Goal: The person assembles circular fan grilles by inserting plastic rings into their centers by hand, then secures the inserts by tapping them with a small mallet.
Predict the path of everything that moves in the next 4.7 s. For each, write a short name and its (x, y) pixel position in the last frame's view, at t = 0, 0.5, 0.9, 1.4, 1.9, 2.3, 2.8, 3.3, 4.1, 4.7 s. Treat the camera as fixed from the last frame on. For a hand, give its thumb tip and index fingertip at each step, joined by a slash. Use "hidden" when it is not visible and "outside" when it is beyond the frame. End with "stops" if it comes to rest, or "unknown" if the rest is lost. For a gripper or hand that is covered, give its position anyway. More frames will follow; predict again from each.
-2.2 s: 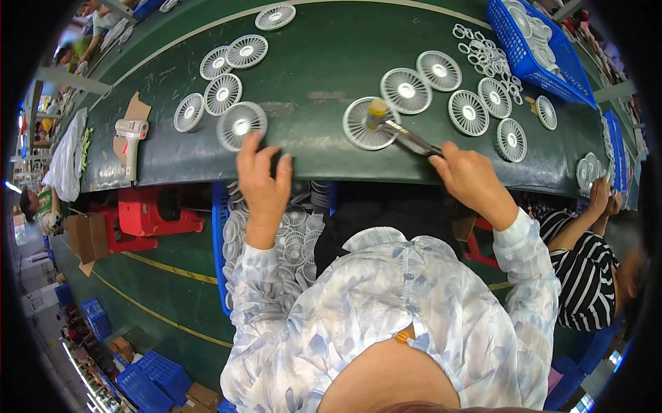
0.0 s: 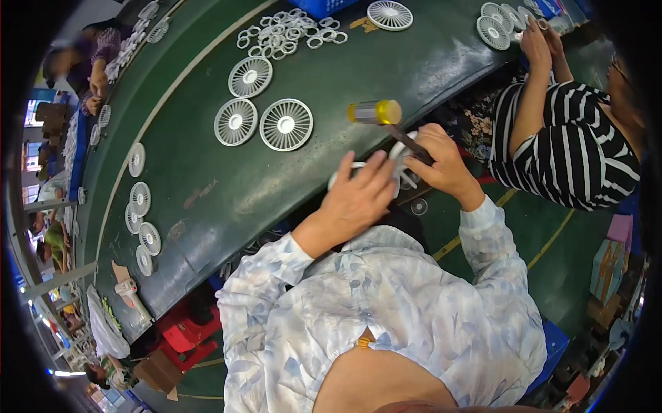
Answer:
small yellow-headed mallet: (398, 134) (380, 5) (379, 12) (431, 93) (372, 97) (331, 105) (298, 128) (316, 67) (330, 99) (286, 132)
white round fan grille: (287, 125) (278, 133) (348, 182) hidden hidden hidden hidden hidden hidden hidden
white round fan grille: (236, 122) (235, 125) (304, 168) hidden hidden hidden hidden hidden hidden hidden
white round fan grille: (250, 76) (247, 83) (327, 123) hidden hidden hidden hidden hidden hidden hidden
white round fan grille: (390, 14) (381, 18) (388, 22) (412, 126) hidden hidden hidden hidden hidden hidden
white round fan grille: (137, 159) (137, 159) (137, 159) (137, 159) (136, 164) (202, 142) (287, 111) stops
white round fan grille: (140, 198) (140, 198) (140, 198) (140, 198) (174, 188) (210, 179) (222, 193) (233, 187) (229, 203) (227, 216)
white round fan grille: (150, 239) (150, 239) (150, 239) (150, 239) (150, 239) (150, 239) (170, 218) (204, 157) stops
white round fan grille: (144, 260) (144, 260) (144, 260) (144, 260) (144, 260) (144, 260) (157, 236) (177, 180) stops
left hand: (380, 210)/(393, 181) (271, 120)/(242, 97) (338, 176)/(317, 142) (395, 202)/(401, 189) (154, 167)/(131, 167) (236, 170)/(207, 148) (166, 220)/(147, 220) (235, 190)/(202, 164) (263, 186)/(250, 164) (253, 216)/(212, 200)
right hand: (406, 162)/(418, 153) (394, 35)/(396, 28) (397, 39)/(399, 25) (428, 130)/(431, 121) (379, 136)/(386, 135) (345, 143)/(353, 138) (333, 139)/(332, 128) (353, 107)/(364, 96) (359, 116)/(373, 109) (320, 158)/(334, 146)

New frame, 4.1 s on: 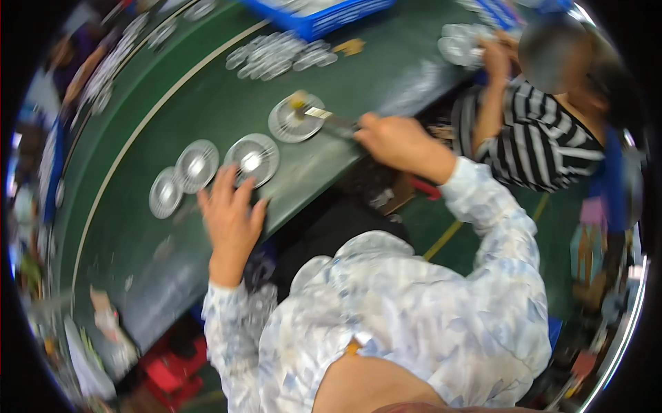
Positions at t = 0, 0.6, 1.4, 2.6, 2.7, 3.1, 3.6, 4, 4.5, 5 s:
small yellow-headed mallet: (331, 119) (295, 146) (259, 220) (169, 193) (176, 194) (178, 173) (245, 136) (353, 129) (450, 45) (462, 31)
white round fan grille: (296, 117) (296, 117) (296, 117) (296, 117) (296, 117) (296, 117) (326, 116) (424, 127) hidden hidden
white round fan grille: (227, 219) (224, 232) (229, 232) (231, 231) (231, 231) (231, 231) (278, 208) hidden hidden hidden
white round fan grille: (251, 161) (251, 161) (251, 161) (251, 161) (251, 161) (251, 161) (285, 155) (396, 170) hidden hidden
white round fan grille: (197, 166) (197, 166) (197, 166) (197, 166) (197, 166) (197, 166) (197, 166) (197, 166) (232, 119) (275, 155)
white round fan grille: (167, 192) (167, 192) (167, 192) (172, 197) (172, 202) (174, 204) (239, 173) (339, 162) hidden hidden
left hand: (260, 202)/(249, 178) (252, 233)/(208, 215) (251, 237)/(196, 212) (189, 205)/(143, 197) (189, 207)/(142, 200) (190, 212)/(151, 198) (287, 187)/(256, 153) (367, 192)/(371, 157) (290, 138)/(275, 112) (297, 168)/(286, 135)
right hand: (358, 135)/(370, 129) (328, 172)/(341, 161) (297, 216)/(305, 201) (192, 182)/(205, 167) (195, 187)/(205, 172) (213, 170)/(228, 156) (291, 151)/(284, 131) (380, 157)/(384, 141) (440, 64)/(449, 61) (455, 40)/(459, 40)

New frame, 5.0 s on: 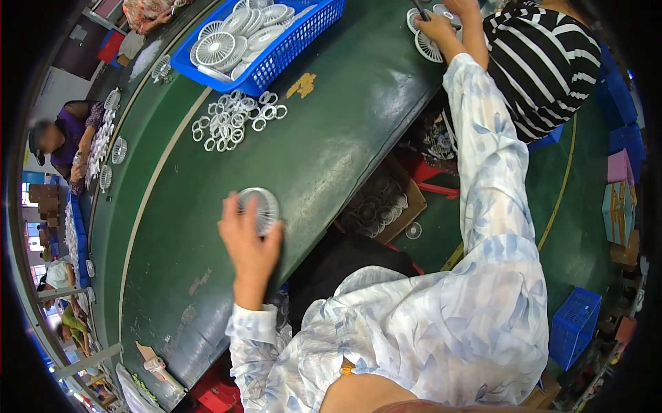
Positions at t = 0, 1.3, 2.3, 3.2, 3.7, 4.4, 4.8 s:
small yellow-headed mallet: (420, 8) (294, 100) (259, 148) (284, 129) (292, 172) (289, 220) (255, 235)
white round fan grille: (257, 212) hidden (231, 261) (231, 261) (231, 261) (236, 262) (237, 262)
white round fan grille: hidden (289, 131) (261, 167) (266, 177) stops
white round fan grille: hidden hidden (285, 207) (263, 228) stops
left hand: (275, 223)/(254, 197) (337, 179)/(312, 140) (299, 209)/(266, 184) (287, 233)/(243, 205) (286, 233)/(239, 204) (265, 262)/(219, 243) (268, 263)/(205, 244)
right hand: (415, 21)/(421, 19) (318, 127)/(311, 112) (295, 173)/(279, 156) (320, 164)/(325, 148) (326, 178)/(335, 165) (326, 229)/(337, 218) (297, 249)/(305, 239)

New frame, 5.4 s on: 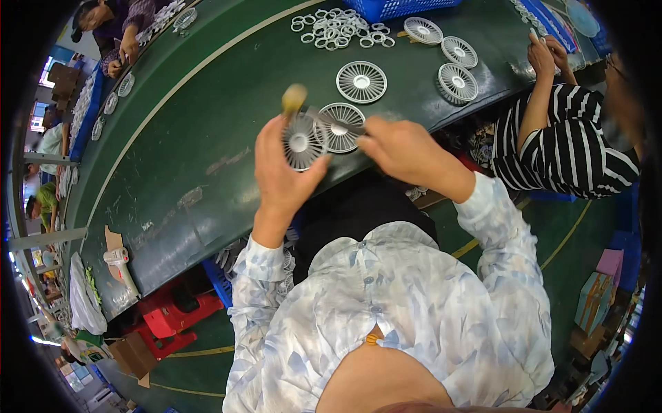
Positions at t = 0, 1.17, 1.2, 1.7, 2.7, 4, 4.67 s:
small yellow-headed mallet: (329, 119) (499, 88) (498, 91) (494, 78) (463, 89) (503, 65) (425, 84)
white round fan grille: (457, 83) (467, 80) (466, 80) (457, 83) (419, 90) hidden hidden
white round fan grille: (423, 30) (423, 30) (423, 30) (423, 30) (423, 30) (423, 30) (335, 115)
left hand: (323, 155)/(288, 116) (463, 106)/(457, 69) (461, 105)/(454, 67) (453, 106)/(440, 52) (413, 116)/(409, 64) (459, 96)/(463, 81) (341, 140)/(322, 138)
right hand: (362, 141)/(374, 135) (495, 119)/(495, 124) (495, 120)/(495, 125) (489, 111)/(498, 118) (469, 114)/(476, 121) (500, 86)/(503, 96) (437, 113)/(447, 113)

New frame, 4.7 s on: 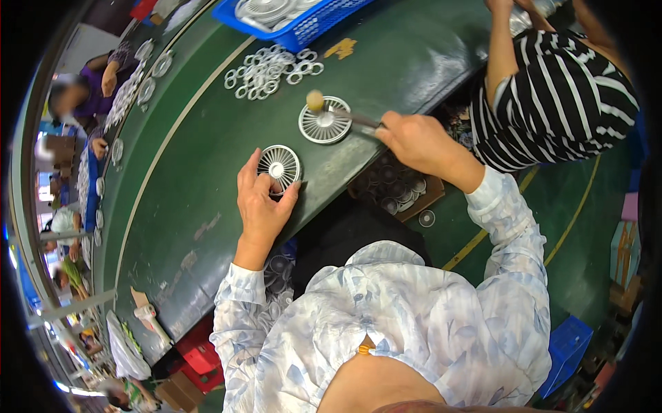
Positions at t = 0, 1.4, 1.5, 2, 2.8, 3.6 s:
small yellow-headed mallet: (346, 115) (314, 126) (347, 105) (355, 91) (304, 111) (240, 193)
white round fan grille: (277, 169) (274, 177) (276, 168) (306, 129) hidden hidden
left hand: (294, 187)/(275, 192) (294, 186)/(249, 157) (297, 179)/(252, 149) (325, 142)/(296, 111) (379, 223)/(376, 198) (258, 276)/(260, 278)
right hand: (379, 133)/(392, 127) (355, 146)/(371, 141) (380, 127)/(397, 125) (381, 116)/(400, 118) (345, 102)/(340, 90) (279, 245)/(245, 231)

